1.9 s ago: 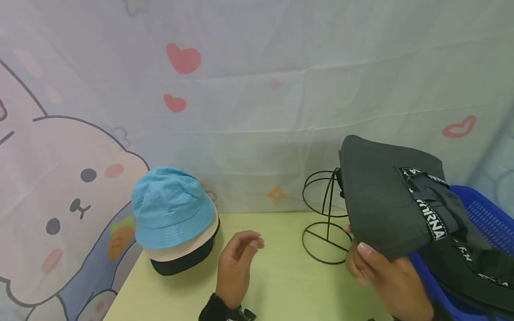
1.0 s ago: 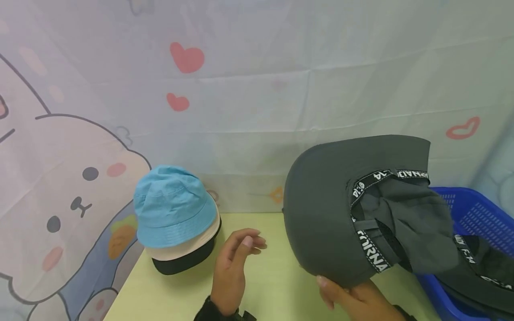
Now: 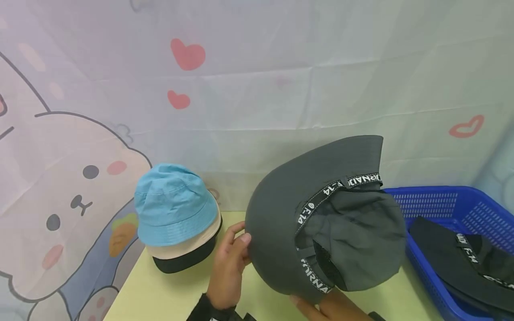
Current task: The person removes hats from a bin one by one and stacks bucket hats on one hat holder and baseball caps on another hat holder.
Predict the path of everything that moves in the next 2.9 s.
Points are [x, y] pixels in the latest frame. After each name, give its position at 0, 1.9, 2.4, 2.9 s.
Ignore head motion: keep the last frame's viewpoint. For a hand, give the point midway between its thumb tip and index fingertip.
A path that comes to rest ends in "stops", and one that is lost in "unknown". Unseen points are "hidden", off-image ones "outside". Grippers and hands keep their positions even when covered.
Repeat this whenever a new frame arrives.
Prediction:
dark gray wide-brim hat with lettered band: [328, 220] [273, 215] [268, 220] [246, 223]
left hand: [259, 224] [224, 212] [222, 216] [217, 210]

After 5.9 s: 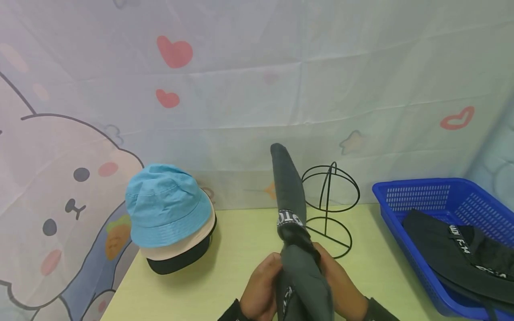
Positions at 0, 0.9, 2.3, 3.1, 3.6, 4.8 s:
dark gray wide-brim hat with lettered band: [299, 250] [292, 239] [289, 232] [304, 227] [308, 223] [320, 220]
left hand: [293, 250] [286, 238] [266, 235] [260, 228] [258, 225] [254, 207]
right hand: [302, 247] [310, 243] [328, 229] [350, 218] [361, 215] [389, 205]

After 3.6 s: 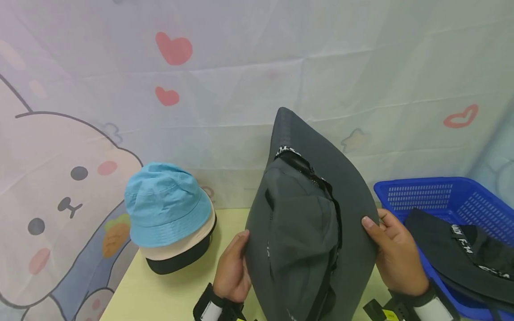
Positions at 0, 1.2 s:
dark gray wide-brim hat with lettered band: [309, 223] [321, 220]
left hand: [258, 225] [255, 207]
right hand: [362, 215] [391, 205]

